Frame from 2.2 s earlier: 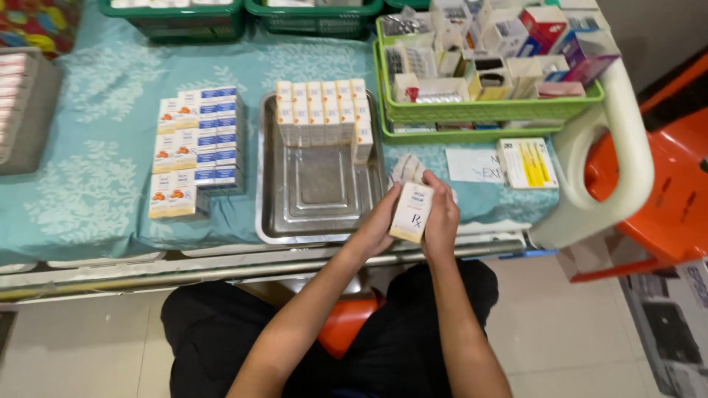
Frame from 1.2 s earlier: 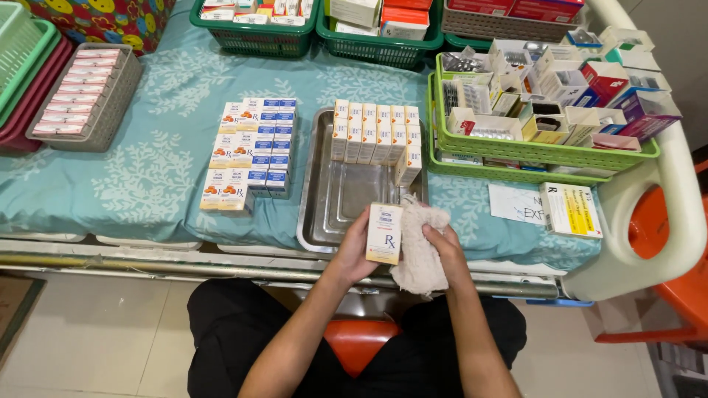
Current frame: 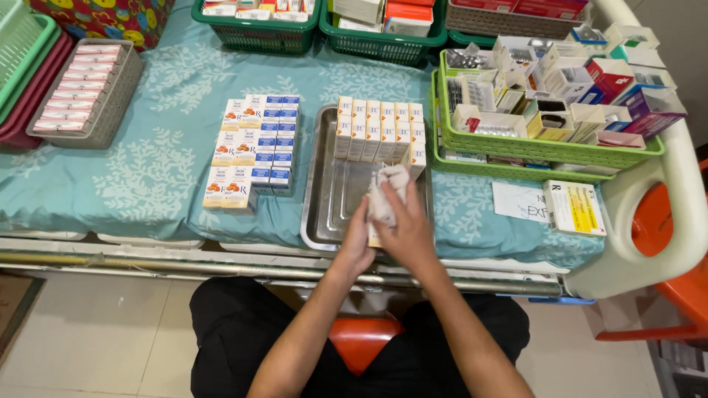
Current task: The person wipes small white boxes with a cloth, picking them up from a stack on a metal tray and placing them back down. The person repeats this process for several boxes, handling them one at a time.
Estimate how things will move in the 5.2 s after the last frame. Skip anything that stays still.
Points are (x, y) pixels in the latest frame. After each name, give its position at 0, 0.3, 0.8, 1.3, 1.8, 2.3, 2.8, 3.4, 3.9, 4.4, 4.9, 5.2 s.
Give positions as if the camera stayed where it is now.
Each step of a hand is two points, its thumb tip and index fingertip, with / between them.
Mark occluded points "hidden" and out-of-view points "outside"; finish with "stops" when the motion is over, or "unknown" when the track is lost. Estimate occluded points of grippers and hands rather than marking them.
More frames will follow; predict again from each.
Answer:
white and yellow Rx medicine box: (376, 227) (374, 226) (381, 225) (367, 213) (374, 223) (368, 210) (369, 226) (372, 202) (375, 182) (369, 193) (372, 195) (385, 213)
white wiping cloth: (388, 195) (384, 212) (386, 184) (428, 205) (408, 231) (364, 236) (370, 213) (366, 191) (364, 203) (391, 215) (396, 212) (402, 179)
left hand: (361, 197)/(383, 197) (360, 197)/(382, 196) (355, 193)/(374, 191) (347, 187)/(368, 176) (357, 196)/(377, 185) (361, 203)/(378, 201) (351, 197)/(372, 197) (346, 165)/(372, 167) (362, 177)/(387, 179) (352, 172)/(368, 172) (362, 174)/(367, 162) (374, 186)/(388, 177)
right hand: (375, 215)/(380, 185) (372, 223)/(370, 197) (380, 203)/(375, 174) (450, 188)/(439, 195) (406, 202)/(428, 215) (375, 240)/(356, 225) (380, 226)/(362, 206) (373, 201)/(356, 184) (364, 206)/(351, 190) (385, 225)/(394, 198) (383, 221)/(394, 200) (386, 197)/(397, 167)

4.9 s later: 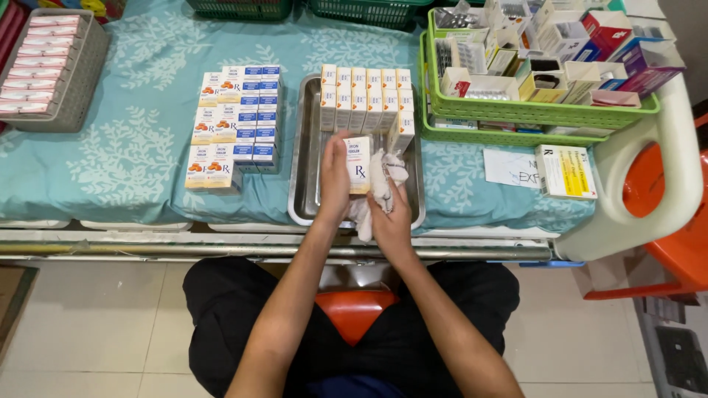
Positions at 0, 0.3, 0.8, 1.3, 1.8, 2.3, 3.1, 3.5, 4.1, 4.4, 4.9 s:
white and yellow Rx medicine box: (356, 165) (371, 183) (365, 173) (371, 175) (373, 181) (365, 168) (369, 179) (367, 182) (363, 185) (358, 167) (345, 157)
white wiping cloth: (383, 182) (388, 147) (393, 142) (396, 138) (400, 143) (397, 170) (391, 139) (354, 171) (369, 161) (376, 169) (370, 175)
left hand: (344, 142)/(351, 130) (358, 156)/(373, 146) (357, 152)/(376, 158) (362, 156)/(375, 153) (361, 158)/(378, 158) (345, 150)/(364, 159) (361, 153)/(386, 160) (335, 150)/(364, 147) (347, 155)/(368, 159) (340, 151)/(363, 160) (324, 144)/(338, 152)
right hand: (369, 192)/(380, 169) (372, 167)/(382, 134) (372, 162)/(382, 127) (377, 152)/(387, 120) (385, 160)/(399, 123) (374, 175)/(386, 161) (374, 154)/(388, 112) (353, 185)/(340, 162) (365, 178)/(359, 151) (366, 186)/(364, 156) (352, 190)/(362, 157)

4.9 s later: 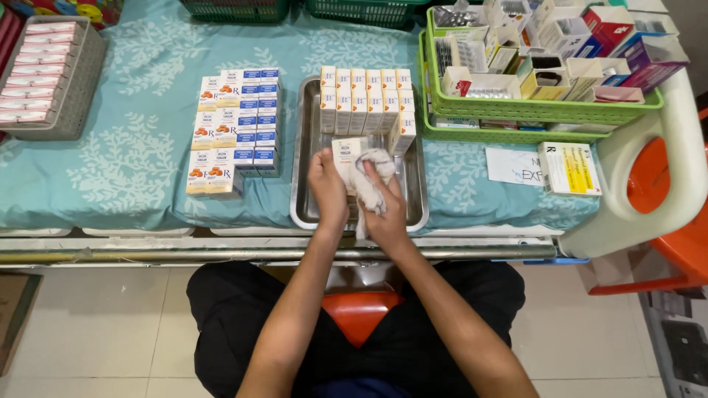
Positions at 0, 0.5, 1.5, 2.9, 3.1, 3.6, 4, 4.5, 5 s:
white and yellow Rx medicine box: (347, 163) (342, 153) (363, 181) (347, 191) (342, 190) (343, 194) (343, 191) (340, 194) (170, 125)
white wiping cloth: (373, 180) (343, 191) (396, 176) (448, 201) stops
left hand: (327, 150)/(340, 157) (348, 163)/(362, 163) (344, 164)/(357, 161) (330, 173)/(342, 182) (327, 172)/(340, 183) (329, 176)/(346, 185) (322, 178)/(345, 180) (344, 215)/(330, 194) (183, 150)/(170, 136)
right hand: (354, 195)/(364, 163) (341, 197)/(336, 172) (384, 167)/(386, 163) (334, 228)/(356, 168) (337, 230)/(351, 167) (339, 224)/(362, 169) (336, 222)/(373, 166) (337, 231)/(373, 171) (354, 248)/(355, 221)

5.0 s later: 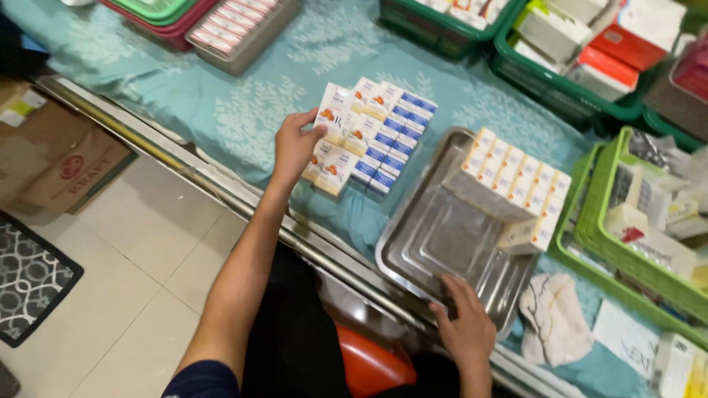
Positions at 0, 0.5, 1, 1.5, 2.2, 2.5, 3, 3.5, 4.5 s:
white and yellow Rx medicine box: (333, 113) (361, 83) (359, 85) (370, 88) stops
white wiping cloth: (554, 320) (554, 320) (554, 320) (554, 320) (554, 320) (561, 294) (580, 307) (512, 267) (511, 268)
white and yellow Rx medicine box: (527, 237) (527, 237) (527, 237) (527, 237) (540, 219) (530, 235) (490, 241) (481, 293) (490, 279)
left hand: (322, 131)/(317, 113) (345, 88)/(343, 81) (342, 90)/(346, 86) (341, 85)/(337, 80) (522, 249)/(549, 232) (511, 247)/(537, 243) (499, 237)/(487, 208) (491, 255)/(506, 240) (484, 241)/(509, 233)
right hand: (431, 302)/(445, 276) (425, 301)/(443, 274) (429, 306)/(444, 274) (430, 299)/(444, 268) (501, 302)/(486, 293) (522, 320)/(559, 296) (578, 331)/(598, 313) (491, 288)/(528, 252) (495, 278)/(504, 258)

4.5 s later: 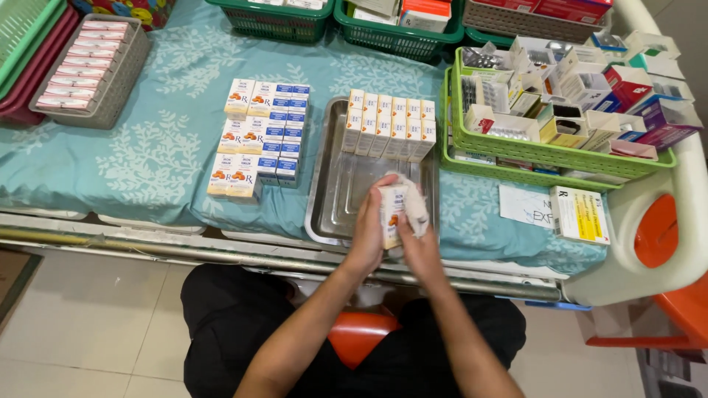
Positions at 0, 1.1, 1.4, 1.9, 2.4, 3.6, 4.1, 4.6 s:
white wiping cloth: (413, 206) (402, 207) (404, 204) (411, 185) (418, 190) (367, 199) (384, 189) (401, 203)
white and yellow Rx medicine box: (392, 216) (384, 228) (392, 232) (391, 218) (394, 220) (380, 177) (374, 180) (375, 187)
left hand: (373, 186)/(392, 174) (372, 191)/(394, 188) (387, 196)/(402, 196) (378, 186)/(401, 191) (384, 193)/(400, 190) (360, 176)/(377, 174) (361, 163)/(378, 159) (352, 168)/(366, 164)
right hand: (403, 218)/(406, 201) (390, 221)/(387, 193) (401, 214)/(393, 189) (395, 195)/(408, 161) (406, 201)/(433, 166) (364, 208)/(362, 181) (382, 207)/(388, 170) (383, 200)/(391, 190)

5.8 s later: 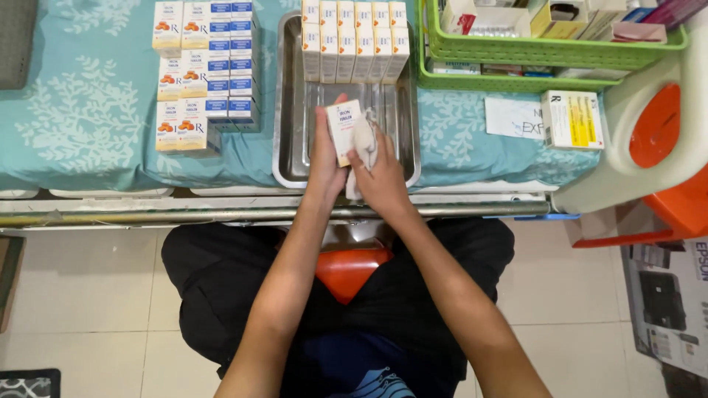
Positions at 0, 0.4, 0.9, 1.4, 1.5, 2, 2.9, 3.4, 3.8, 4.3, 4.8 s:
white wiping cloth: (364, 147) (376, 127) (358, 140) (354, 119) (373, 95) (389, 125) (466, 117) (464, 138) stops
white and yellow Rx medicine box: (345, 132) (352, 129) (348, 117) (352, 83) (362, 126) (358, 99) (348, 129) (208, 133) (168, 81) (175, 79) (176, 72)
left hand: (318, 109)/(344, 98) (332, 100)/(352, 92) (335, 117)/(349, 110) (340, 94)/(360, 86) (353, 104)/(371, 96) (334, 92)/(358, 90) (359, 144)/(338, 121) (216, 150)/(185, 136) (166, 89)/(149, 85) (183, 108)/(154, 79) (178, 93)/(155, 70)
right hand: (352, 148)/(373, 124) (357, 128)/(370, 119) (355, 165)/(360, 122) (343, 135)/(352, 90) (359, 118)/(367, 69) (369, 121)/(388, 90) (450, 109)/(468, 99) (439, 149)/(455, 125) stops

